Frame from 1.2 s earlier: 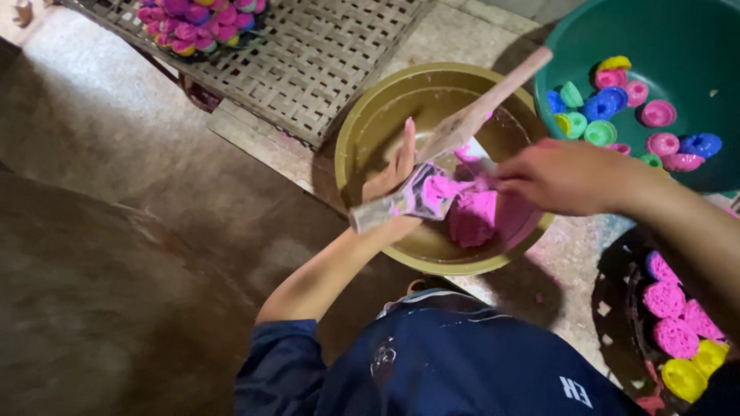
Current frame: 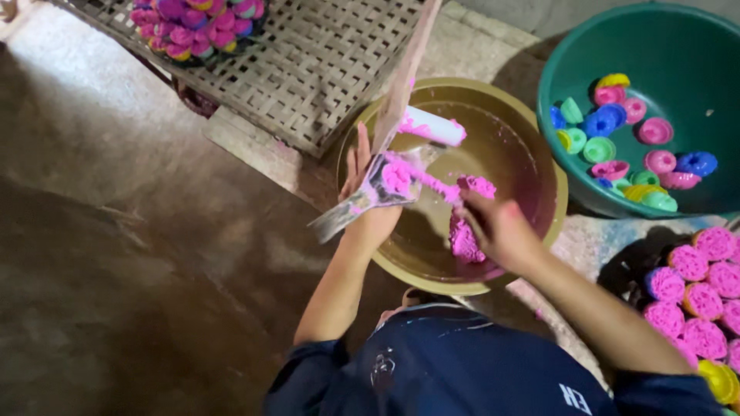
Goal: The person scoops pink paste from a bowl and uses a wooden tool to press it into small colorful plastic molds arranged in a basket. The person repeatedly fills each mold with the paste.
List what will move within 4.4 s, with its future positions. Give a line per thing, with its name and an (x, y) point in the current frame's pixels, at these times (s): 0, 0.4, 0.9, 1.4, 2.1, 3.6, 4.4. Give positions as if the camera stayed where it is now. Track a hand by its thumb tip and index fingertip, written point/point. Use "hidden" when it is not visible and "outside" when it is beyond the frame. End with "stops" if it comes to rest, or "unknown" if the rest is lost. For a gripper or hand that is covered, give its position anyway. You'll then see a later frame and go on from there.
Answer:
wooden press base with metal barrel: (391, 180) (355, 155) (597, 303) outside outside outside (695, 336)
wooden-handled white plunger: (405, 98) (374, 87) outside outside outside outside outside
thin wooden spatula: (449, 193) (456, 219) (464, 173) stops
left hand: (404, 186)/(388, 153) (384, 174)/(376, 150) (626, 348)/(636, 314) outside (629, 355)/(641, 349) (721, 258)/outside (676, 227)/(699, 238)
right hand: (458, 214)/(455, 193) (483, 235)/(475, 209) outside outside outside outside outside/(708, 414)

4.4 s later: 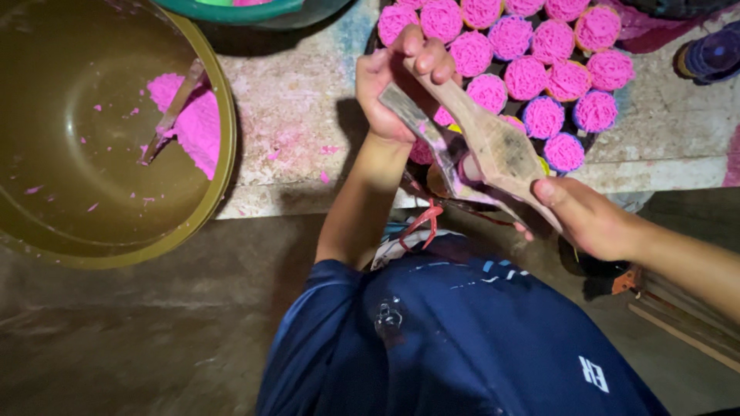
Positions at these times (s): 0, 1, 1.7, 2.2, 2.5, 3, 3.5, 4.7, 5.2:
wooden press base with metal barrel: (462, 171) (487, 161) (521, 121) (506, 132) (500, 127) (498, 128) (502, 118) (500, 129) (306, 387)
wooden-handled white plunger: (499, 150) (525, 137) (575, 119) (535, 106) (523, 106) (520, 104) (519, 93) (531, 112) outside
left hand: (384, 58)/(409, 57) (405, 30)/(431, 33) (446, 186)/(453, 136) (406, 21)/(438, 46) (403, 25)/(423, 49) (405, 23)/(424, 48) (410, 18)/(424, 43) (471, 198)/(472, 158) (312, 370)/(320, 352)
right hand: (542, 185)/(514, 217) (564, 169)/(543, 201) (623, 168)/(564, 165) (575, 125)/(577, 172) (554, 127)/(564, 160) (551, 123)/(561, 150) (549, 116)/(547, 122) (573, 178)/(555, 148) outside/(354, 363)

